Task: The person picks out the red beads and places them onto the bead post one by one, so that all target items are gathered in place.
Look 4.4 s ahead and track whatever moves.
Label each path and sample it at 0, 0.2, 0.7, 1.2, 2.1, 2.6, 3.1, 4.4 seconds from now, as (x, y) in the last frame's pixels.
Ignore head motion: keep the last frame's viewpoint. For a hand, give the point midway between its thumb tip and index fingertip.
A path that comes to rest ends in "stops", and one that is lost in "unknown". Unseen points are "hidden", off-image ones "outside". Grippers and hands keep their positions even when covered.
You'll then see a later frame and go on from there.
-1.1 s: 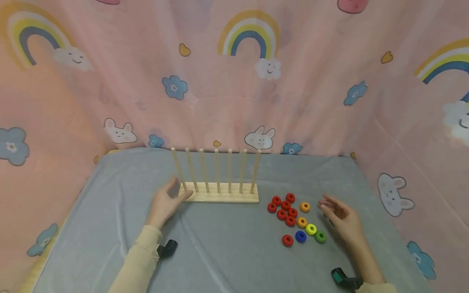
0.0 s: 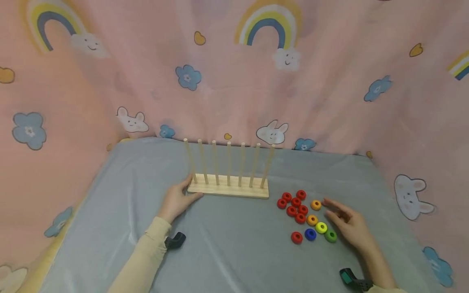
red bead: (301, 195) (301, 195) (301, 195) (301, 195) (301, 195) (301, 195) (303, 192) (289, 166)
right hand: (328, 203) (329, 204) (326, 201) (316, 193) (307, 195) (308, 195) (308, 191) (295, 166)

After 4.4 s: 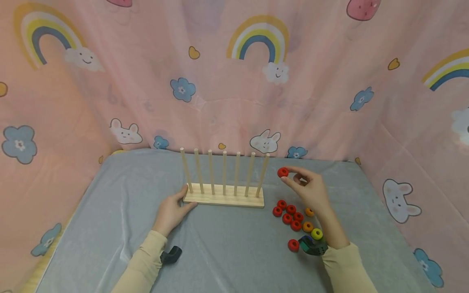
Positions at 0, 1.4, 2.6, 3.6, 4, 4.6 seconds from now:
red bead: (283, 173) (272, 152) (267, 157) (258, 194) stops
right hand: (289, 173) (278, 152) (274, 157) (274, 159) (283, 165) (301, 184)

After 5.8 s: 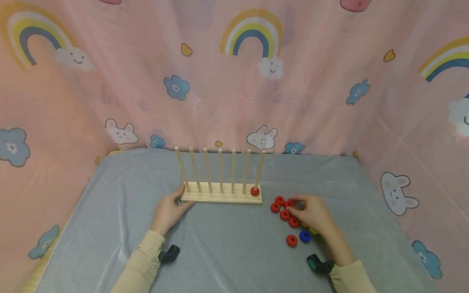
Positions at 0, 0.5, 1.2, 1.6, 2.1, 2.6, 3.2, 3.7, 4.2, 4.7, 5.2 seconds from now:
red bead: (289, 204) (292, 198) (289, 198) (291, 199) (296, 203) (298, 205) (292, 196) (288, 175) (278, 157) (276, 151) (272, 152)
right hand: (293, 204) (296, 197) (293, 197) (296, 199) (301, 204) (302, 204) (295, 195) (292, 176) (284, 156) (281, 151) (277, 152)

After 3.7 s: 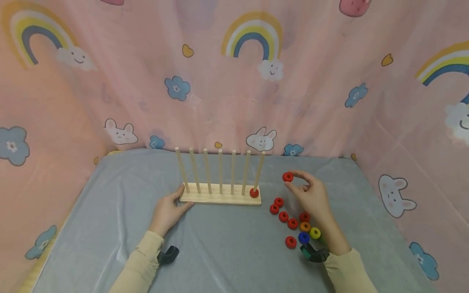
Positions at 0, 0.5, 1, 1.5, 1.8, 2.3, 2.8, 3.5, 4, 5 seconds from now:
red bead: (288, 177) (278, 158) (276, 152) (271, 153) (265, 154) (265, 152) (262, 153) (261, 155) (262, 155) (255, 189)
right hand: (292, 177) (283, 157) (281, 153) (277, 153) (271, 154) stops

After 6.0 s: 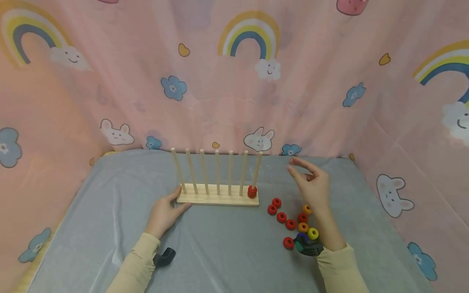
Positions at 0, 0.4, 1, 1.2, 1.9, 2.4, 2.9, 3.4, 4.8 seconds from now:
red bead: (276, 203) (276, 203) (276, 203) (276, 203) (277, 202) (282, 195) (289, 188) (286, 186) (272, 151)
right hand: (295, 163) (301, 180) (282, 199) (283, 201) (283, 202) (287, 197) (294, 188) (291, 186) (277, 151)

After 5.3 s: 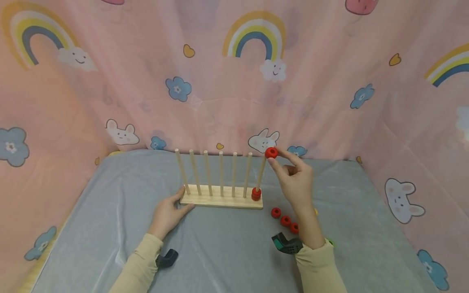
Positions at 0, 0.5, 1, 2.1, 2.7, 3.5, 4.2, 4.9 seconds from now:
red bead: (272, 153) (265, 154) (265, 157) (264, 157) (257, 188) stops
right hand: (277, 154) (271, 155) (270, 157) (270, 157) (270, 158) (286, 166) (281, 203) (281, 212)

